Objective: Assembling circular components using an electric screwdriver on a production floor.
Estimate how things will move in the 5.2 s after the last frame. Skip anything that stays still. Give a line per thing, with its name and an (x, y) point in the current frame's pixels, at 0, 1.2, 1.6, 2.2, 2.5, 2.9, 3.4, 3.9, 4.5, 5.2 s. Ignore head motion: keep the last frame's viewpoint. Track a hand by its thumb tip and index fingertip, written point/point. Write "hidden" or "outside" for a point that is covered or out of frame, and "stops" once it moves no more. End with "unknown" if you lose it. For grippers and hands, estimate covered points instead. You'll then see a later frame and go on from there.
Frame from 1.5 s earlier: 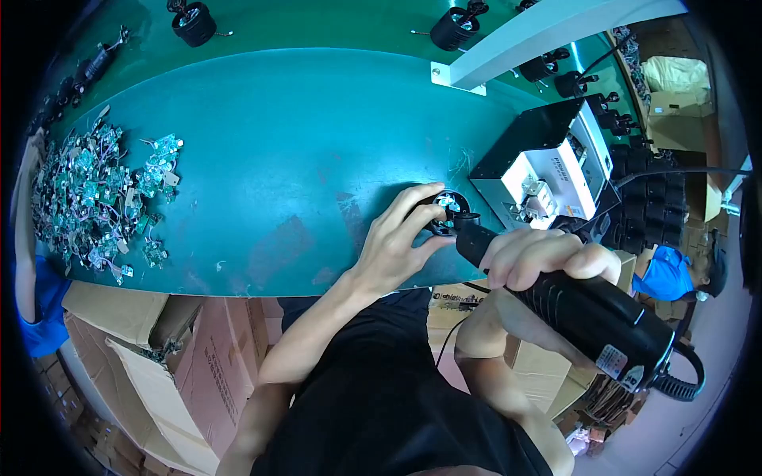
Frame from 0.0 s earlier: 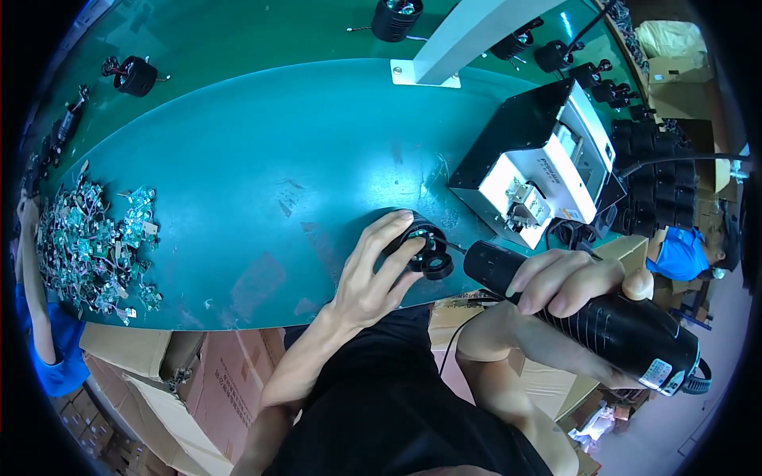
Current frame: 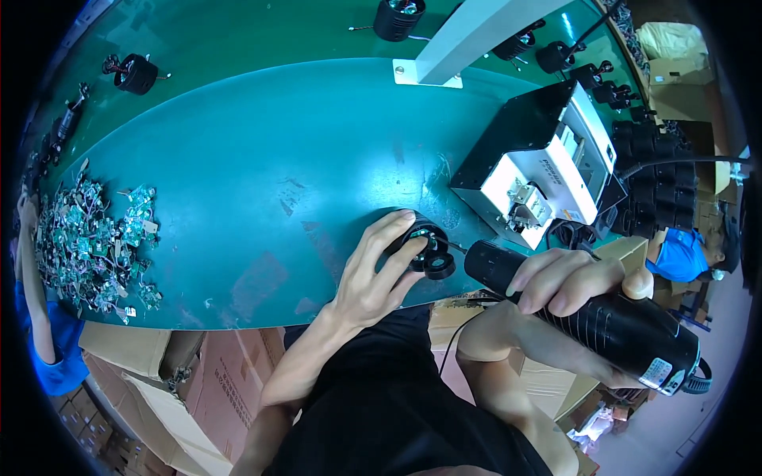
black electric screwdriver: (586, 314) (563, 266) (568, 278) (574, 307) (625, 345) (605, 325) (558, 326) (604, 365) (591, 338) (579, 334)
black cylindrical housing: (420, 244) (217, 30) (186, 46) stops
black cylindrical housing: (399, 17) (399, 17) (399, 17) outside (377, 187) (401, 224) (409, 225) (402, 224) (421, 250) (425, 252)
left hand: (421, 266)/(421, 241) (238, 39)/(215, 32) (333, 8)/outside (372, 19)/(353, 6) (379, 219)/(361, 199) (413, 249)/(396, 237) (418, 250)/(400, 237) (415, 250)/(398, 223) (418, 271)/(419, 223) (423, 272)/(420, 222)
right hand: (627, 393)/(656, 275) (607, 296)/(566, 217) (575, 303)/(578, 224) (588, 356)/(622, 267) (618, 418)/(689, 330) (642, 391)/(680, 289) (603, 415)/(665, 304) (610, 456)/(689, 373) (620, 420)/(684, 327) (615, 423)/(682, 315)

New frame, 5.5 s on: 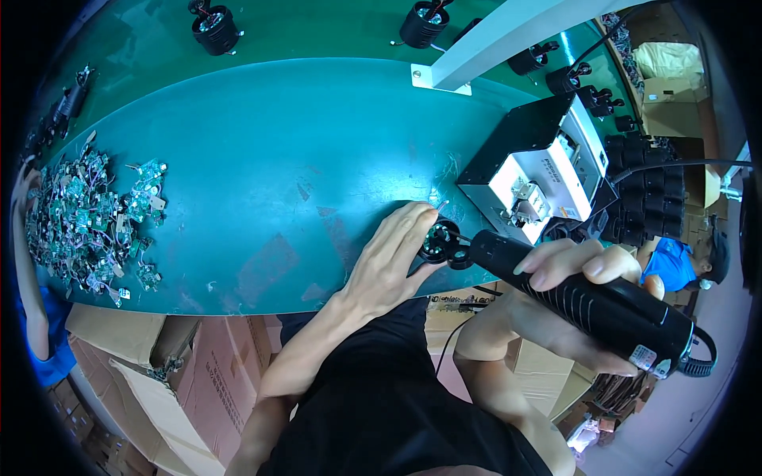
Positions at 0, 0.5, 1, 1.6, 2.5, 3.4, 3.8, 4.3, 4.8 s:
black electric screwdriver: (586, 302) (606, 325) (558, 272) (568, 275) (587, 310) (618, 322) (610, 274) (590, 288) (595, 298)
black cylindrical housing: (438, 240) (422, 220) (241, 15) stops
black cylindrical housing: (423, 24) (423, 24) (423, 24) (411, 17) (426, 217) (430, 220) (431, 223) (439, 233) (441, 234)
left hand: (433, 263)/(437, 213) (416, 238)/(416, 191) (331, 10)/outside (412, 35)/(401, 16) (429, 245)/(417, 233) (428, 245)/(422, 223) (425, 247)/(427, 197) (425, 254)/(434, 203) (424, 253)/(439, 205)
right hand: (620, 389)/(671, 274) (628, 407)/(686, 318) (581, 314)/(578, 231) (585, 328)/(596, 242) (622, 389)/(665, 297) (632, 410)/(691, 319) (656, 337)/(673, 243) (628, 365)/(668, 250) (617, 381)/(668, 264)

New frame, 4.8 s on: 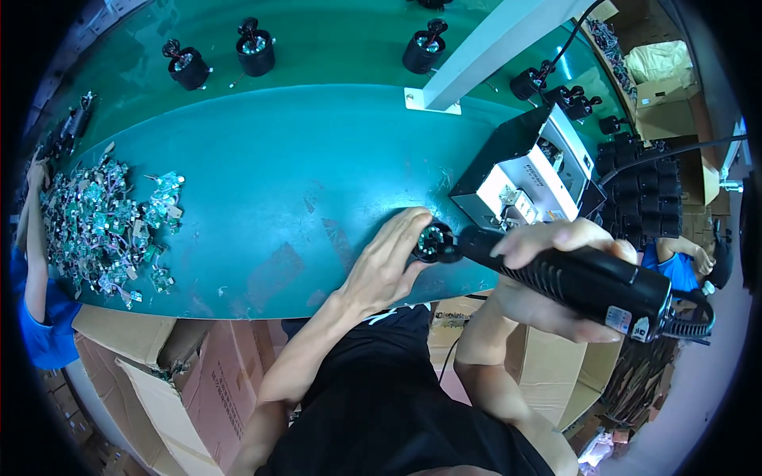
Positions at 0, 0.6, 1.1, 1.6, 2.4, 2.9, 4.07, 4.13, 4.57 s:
black electric screwdriver: (571, 281) (544, 259) (551, 266) (546, 274) (600, 313) (594, 262) (568, 313) (598, 317) (592, 257)
black cylindrical housing: (433, 242) (282, 52) stops
black cylindrical housing: (423, 51) (423, 51) (423, 51) (423, 51) (412, 93) (422, 227) (419, 225) (420, 225) (429, 231)
left hand: (420, 263)/(431, 216) (371, 69)/(350, 30) (537, 363)/(563, 338) (423, 162)/(434, 148) (398, 132)/(385, 111) (422, 251)/(413, 243) (425, 249)/(415, 229) (424, 249)/(415, 225) (426, 255)/(422, 206)
right hand: (607, 364)/(639, 238) (581, 285)/(560, 219) (571, 311)/(576, 237) (566, 323)/(579, 244) (620, 374)/(654, 290) (645, 304)/(649, 217) (605, 406)/(667, 288) (625, 402)/(683, 294) (646, 308)/(651, 218)

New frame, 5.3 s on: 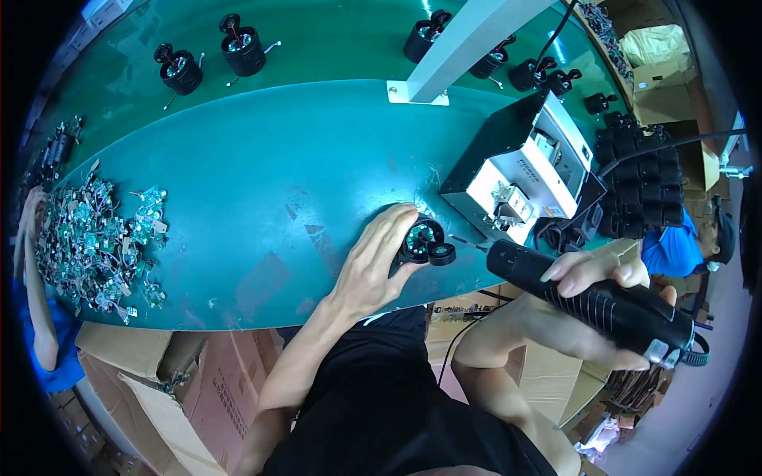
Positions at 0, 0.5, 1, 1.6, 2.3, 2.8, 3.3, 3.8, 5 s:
black electric screwdriver: (592, 301) (570, 287) (571, 288) (569, 291) (575, 305) (545, 264) (548, 274) (615, 299) (547, 325)
black cylindrical housing: (421, 239) (418, 241) (418, 241) (417, 241) (413, 248) (268, 46) stops
black cylindrical housing: (423, 40) (423, 40) (423, 40) (423, 40) (423, 40) (423, 40) (401, 29) (396, 210) (409, 226)
left hand: (414, 262)/(415, 213) (413, 265)/(415, 216) (411, 265)/(418, 217) (414, 266)/(419, 216) (404, 251)/(405, 204) (318, 46)/(289, 22) (392, 50)/(386, 33) (386, 232)/(378, 218) (405, 250)/(399, 240)
right hand: (637, 365)/(676, 259) (620, 373)/(667, 250) (622, 378)/(671, 257) (612, 385)/(671, 256) (613, 395)/(675, 273) (581, 301)/(586, 224) (568, 318)/(581, 241) (624, 378)/(675, 288) (583, 426)/(661, 317)

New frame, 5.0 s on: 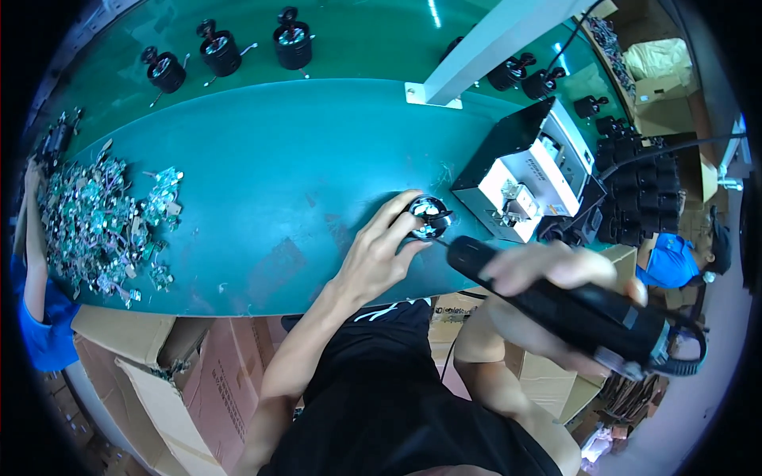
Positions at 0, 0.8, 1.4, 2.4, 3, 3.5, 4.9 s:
black electric screwdriver: (562, 303) (610, 288) (603, 288) (598, 290) (551, 247) (561, 259) (580, 300)
black cylindrical housing: (426, 219) (432, 230) (438, 233) (393, 149) (316, 31) stops
black cylindrical housing: (451, 52) (451, 52) (451, 52) (451, 52) (451, 52) (412, 39) (404, 228)
left hand: (419, 243)/(415, 232) (424, 251)/(427, 201) (425, 255)/(431, 207) (395, 171)/(384, 123) (427, 47)/(429, 24) (418, 64)/(409, 49) (391, 242)/(399, 223)
right hand: (597, 402)/(664, 291) (645, 356)/(680, 265) (647, 342)/(671, 248) (632, 353)/(664, 259) (583, 282)/(591, 216) (598, 319)/(615, 242) (623, 362)/(653, 266)

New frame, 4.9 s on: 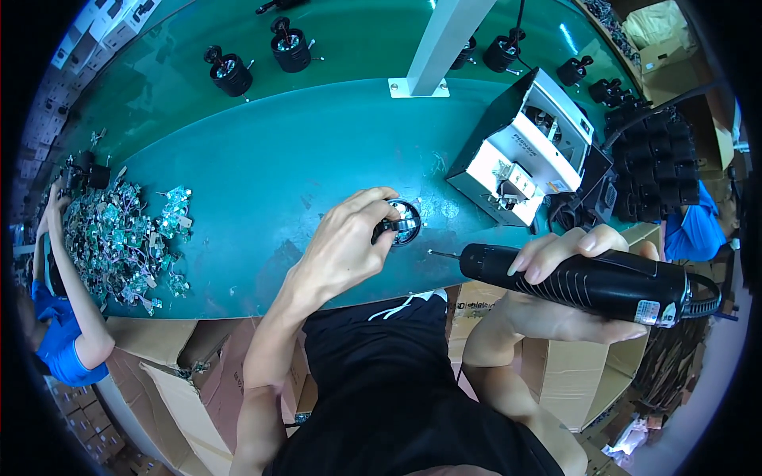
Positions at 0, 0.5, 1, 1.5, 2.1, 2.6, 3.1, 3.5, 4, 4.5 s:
black electric screwdriver: (577, 281) (547, 298) (508, 309) (623, 259) (584, 266) (562, 235) (552, 223) (560, 237) (547, 235) (551, 244)
black cylindrical housing: (399, 223) (399, 227) (402, 226) (411, 229) (425, 234) (423, 230) (422, 229) (421, 228) (315, 38) (315, 38)
left hand: (385, 236)/(392, 217) (387, 253)/(395, 222) (394, 251)/(399, 221) (410, 256)/(411, 219) (424, 260)/(420, 209) (426, 258)/(422, 207) unknown
right hand: (634, 352)/(660, 234) (604, 389)/(652, 266) (582, 401)/(630, 270) (654, 354)/(696, 237) (648, 350)/(680, 219) (643, 332)/(663, 168) (639, 314)/(640, 136) (633, 332)/(646, 162) (589, 273)/(590, 195) (580, 295)/(588, 210)

